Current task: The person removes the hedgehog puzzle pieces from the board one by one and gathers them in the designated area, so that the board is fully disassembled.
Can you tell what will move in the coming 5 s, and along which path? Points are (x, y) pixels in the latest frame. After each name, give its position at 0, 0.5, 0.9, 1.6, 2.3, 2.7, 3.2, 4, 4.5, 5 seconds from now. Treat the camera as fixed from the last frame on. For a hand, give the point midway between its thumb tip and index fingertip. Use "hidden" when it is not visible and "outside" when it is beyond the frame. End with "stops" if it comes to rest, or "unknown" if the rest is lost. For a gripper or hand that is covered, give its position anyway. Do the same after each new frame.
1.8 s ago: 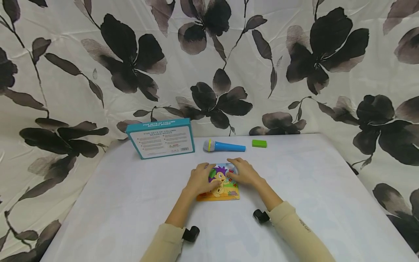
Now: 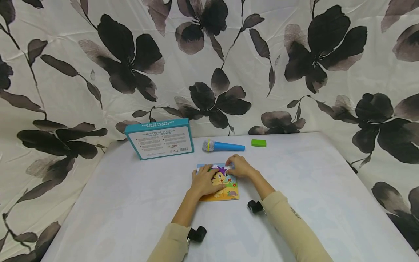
puzzle piece with pink butterfly: (228, 169) (228, 169) (228, 169) (228, 168) (228, 168) (231, 169) (254, 169) (287, 168) stops
right hand: (221, 169) (220, 168) (220, 169) (219, 168) (221, 163) (225, 161) (249, 162) (281, 160) stops

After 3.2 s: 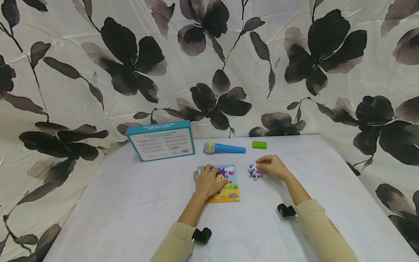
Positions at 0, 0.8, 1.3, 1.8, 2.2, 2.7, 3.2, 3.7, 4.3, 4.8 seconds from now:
puzzle piece with pink butterfly: (255, 171) (288, 169) stops
right hand: (250, 164) (282, 162) (284, 164) (283, 162) (283, 160) (282, 160) (283, 160) (276, 155) (232, 166) (213, 169)

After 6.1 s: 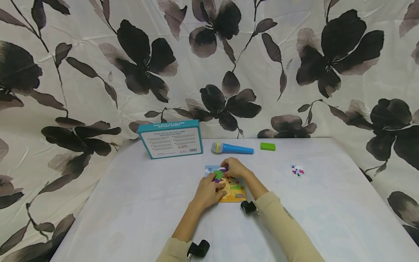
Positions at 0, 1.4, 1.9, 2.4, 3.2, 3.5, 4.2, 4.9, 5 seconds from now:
puzzle piece with purple hedgehog spikes: (223, 172) (223, 171) (237, 167) (267, 166) (282, 166) stops
right hand: (215, 170) (217, 166) (231, 163) (261, 160) (274, 161) stops

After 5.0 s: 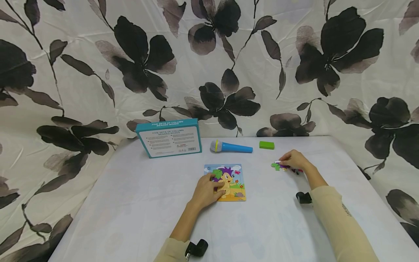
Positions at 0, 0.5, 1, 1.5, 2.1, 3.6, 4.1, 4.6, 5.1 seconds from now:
right hand: (272, 161) (273, 161) (273, 162) (273, 162) (267, 157) (207, 170) stops

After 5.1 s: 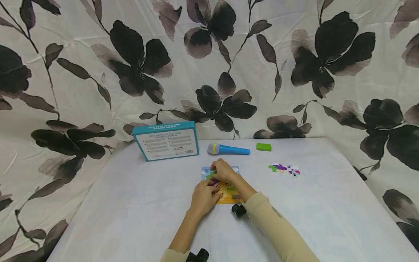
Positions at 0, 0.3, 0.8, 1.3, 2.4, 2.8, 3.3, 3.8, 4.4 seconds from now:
puzzle piece with sky and green treetop: (208, 172) (207, 172) (208, 173) (212, 170) (261, 165) stops
right hand: (205, 174) (204, 173) (205, 170) (209, 165) (256, 160) stops

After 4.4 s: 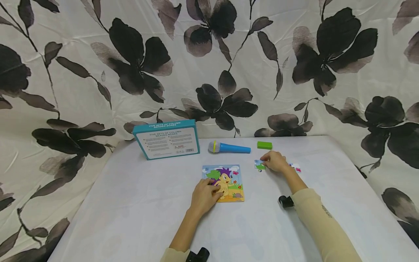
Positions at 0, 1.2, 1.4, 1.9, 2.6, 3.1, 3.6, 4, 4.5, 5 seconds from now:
puzzle piece with hedgehog snout and flower: (234, 181) (234, 181) (234, 181) (233, 181) (233, 180) (231, 181) (231, 180) (229, 179) (231, 178) (250, 179)
right hand: (255, 160) (226, 179) (226, 181) (226, 181) (226, 181) (226, 181) (226, 179) (228, 176) (231, 176) (246, 174)

